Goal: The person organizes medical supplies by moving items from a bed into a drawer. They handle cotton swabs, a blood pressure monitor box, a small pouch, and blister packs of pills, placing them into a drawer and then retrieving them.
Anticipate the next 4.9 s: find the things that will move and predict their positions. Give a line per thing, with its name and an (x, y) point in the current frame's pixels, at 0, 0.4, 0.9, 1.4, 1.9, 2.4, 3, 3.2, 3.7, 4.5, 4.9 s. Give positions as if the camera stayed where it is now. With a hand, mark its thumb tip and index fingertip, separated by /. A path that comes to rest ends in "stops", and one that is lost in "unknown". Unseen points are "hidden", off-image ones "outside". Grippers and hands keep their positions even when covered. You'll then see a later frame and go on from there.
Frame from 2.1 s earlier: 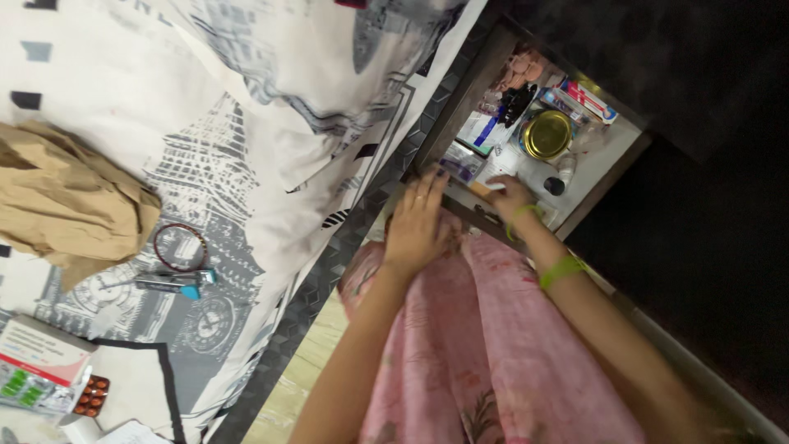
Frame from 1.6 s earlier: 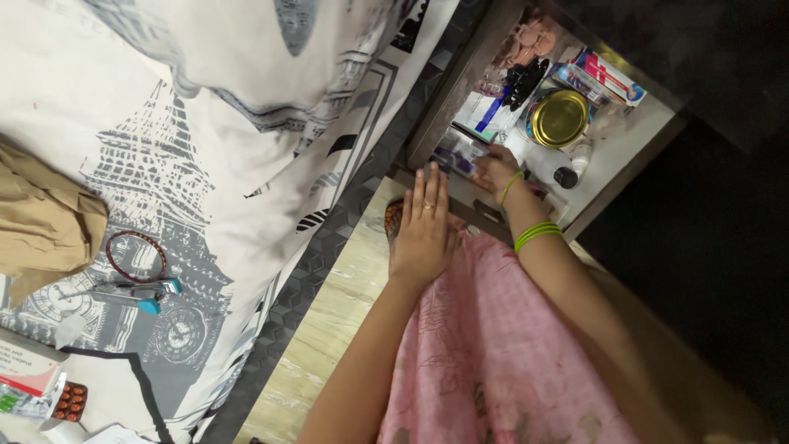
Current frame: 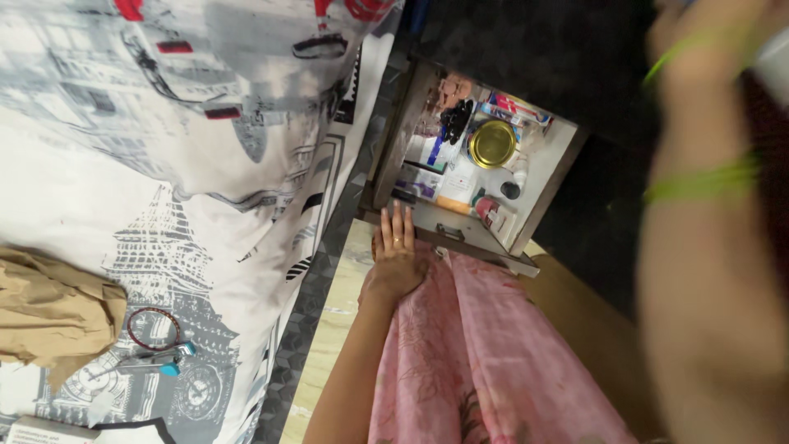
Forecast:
blue AccuSure blood pressure monitor box: (767, 62) (458, 192) (433, 255) (278, 404) outside outside outside outside outside outside outside
left hand: (431, 260)/(404, 208) (408, 232)/(345, 181) (370, 279)/(368, 239) outside/(215, 401) outside outside outside outside outside outside outside
right hand: (671, 8)/outside (459, 244)/(447, 235) (438, 300)/(430, 290) outside outside outside outside outside outside outside outside

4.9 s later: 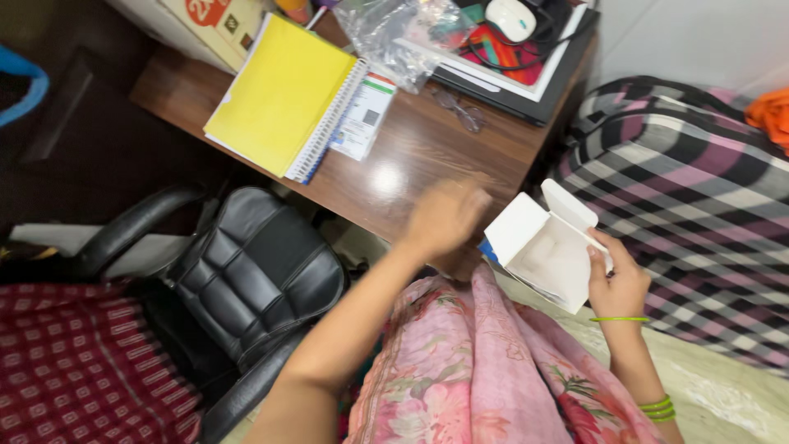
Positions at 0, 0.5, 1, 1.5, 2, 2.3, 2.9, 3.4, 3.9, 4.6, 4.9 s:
blue AccuSure blood pressure monitor box: (546, 250) (470, 200) (439, 193) (448, 177) (448, 177) hidden hidden hidden hidden hidden hidden
laminated ID card: (364, 117) (384, 167) (387, 133) (482, 98) outside outside outside outside outside outside outside
left hand: (476, 201)/(474, 188) (378, 235)/(371, 210) (339, 166)/(339, 158) (392, 116)/(398, 105) outside outside outside outside outside unknown
right hand: (592, 245)/(595, 228) (511, 198)/(517, 177) (475, 193)/(482, 173) (492, 221)/(533, 182) outside outside outside outside outside outside outside

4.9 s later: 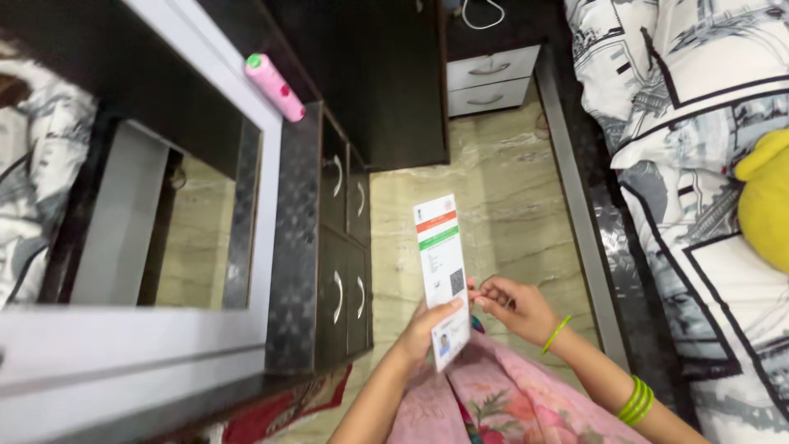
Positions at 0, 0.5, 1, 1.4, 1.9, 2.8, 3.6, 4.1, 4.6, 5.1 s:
laminated ID card: (443, 280) (424, 71) outside outside outside outside outside (746, 348) outside outside
navy blue drawstring pouch: hidden outside outside outside outside outside outside (715, 354) outside outside
left hand: (457, 299)/(468, 280) (424, 71)/(447, 78) outside outside outside outside outside (742, 313)/(706, 350) outside outside
right hand: (479, 300)/(482, 297) (496, 95)/(494, 92) (535, 45)/(536, 48) outside outside outside (706, 4)/outside (698, 412)/(722, 422) outside outside

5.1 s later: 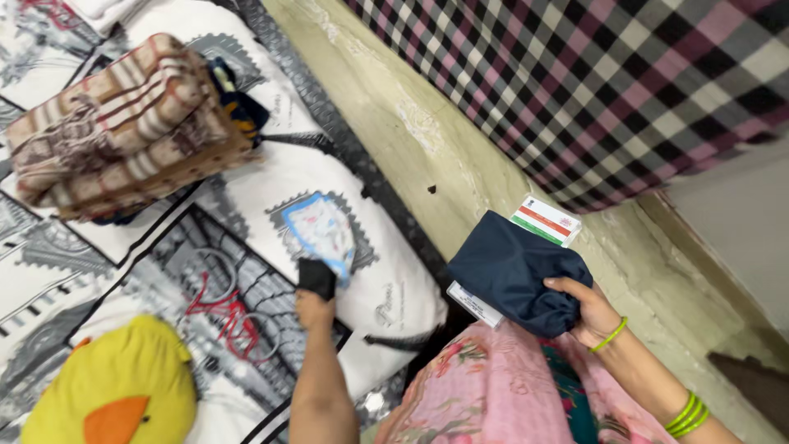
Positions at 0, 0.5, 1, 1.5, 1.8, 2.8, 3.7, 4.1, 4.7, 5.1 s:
laminated ID card: (542, 226) (635, 38) outside outside outside outside outside stops
navy blue drawstring pouch: (520, 274) (634, 59) outside outside outside outside outside outside outside outside
small black zip pouch: (317, 279) (404, 286) (364, 135) outside outside outside outside stops
left hand: (337, 294)/(294, 289) (397, 285)/(401, 294) (363, 143)/(366, 151) outside outside outside outside outside outside outside
right hand: (550, 283)/(541, 262) (654, 85)/(640, 83) outside outside outside outside outside outside outside outside

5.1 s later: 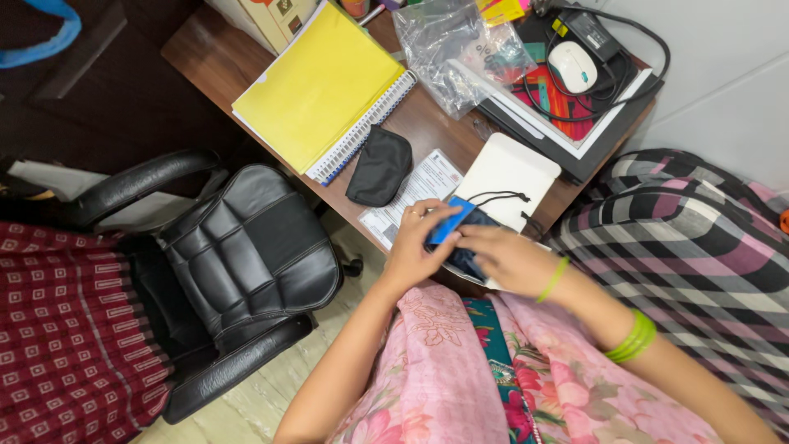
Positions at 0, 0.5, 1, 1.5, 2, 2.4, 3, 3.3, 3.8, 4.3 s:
blue AccuSure blood pressure monitor box: (491, 220) (505, 233) (499, 237) (494, 233) (495, 230) (493, 240) (483, 242) (488, 242) (476, 237) (477, 243)
navy blue drawstring pouch: (473, 247) (498, 250) (492, 256) (502, 255) (486, 253) (492, 252) (492, 252) (492, 252) hidden hidden
left hand: (454, 239)/(454, 212) (470, 233)/(490, 199) (464, 224)/(464, 226) (473, 234)/(486, 210) (457, 221)/(463, 201) (477, 244)/(494, 218) (487, 267)/(495, 226) (486, 258)/(479, 209) (469, 283)/(443, 213) (461, 284)/(445, 215)
right hand: (481, 258)/(460, 238) (522, 244)/(526, 237) (517, 261)/(504, 243) (519, 240)/(507, 223) (460, 265)/(453, 238) (565, 240)/(564, 226) (516, 236)/(517, 227) (524, 202)/(514, 191) (466, 274)/(458, 247) (467, 281)/(454, 255)

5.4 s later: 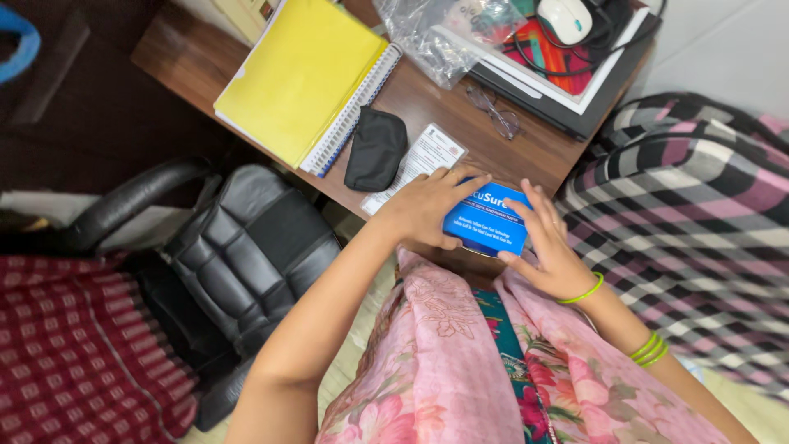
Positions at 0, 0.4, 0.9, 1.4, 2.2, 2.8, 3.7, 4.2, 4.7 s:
small black zip pouch: (376, 149) (376, 149) (376, 149) (376, 149) (376, 149) (376, 149) (376, 149) (371, 147) (384, 131)
left hand: (447, 248)/(483, 181) (442, 248)/(496, 183) (447, 241)/(496, 183) (446, 251)/(495, 185) (440, 248)/(492, 186) (487, 264)/(508, 191) (432, 238)/(408, 186) (418, 196)/(408, 169) (363, 138)/(363, 139)
right hand: (501, 256)/(510, 202) (494, 261)/(498, 217) (477, 254)/(508, 204) (495, 263)/(505, 203) (503, 271)/(511, 225) (486, 264)/(509, 211) (458, 261)/(485, 196) (461, 258)/(484, 197) (465, 255)/(497, 192)

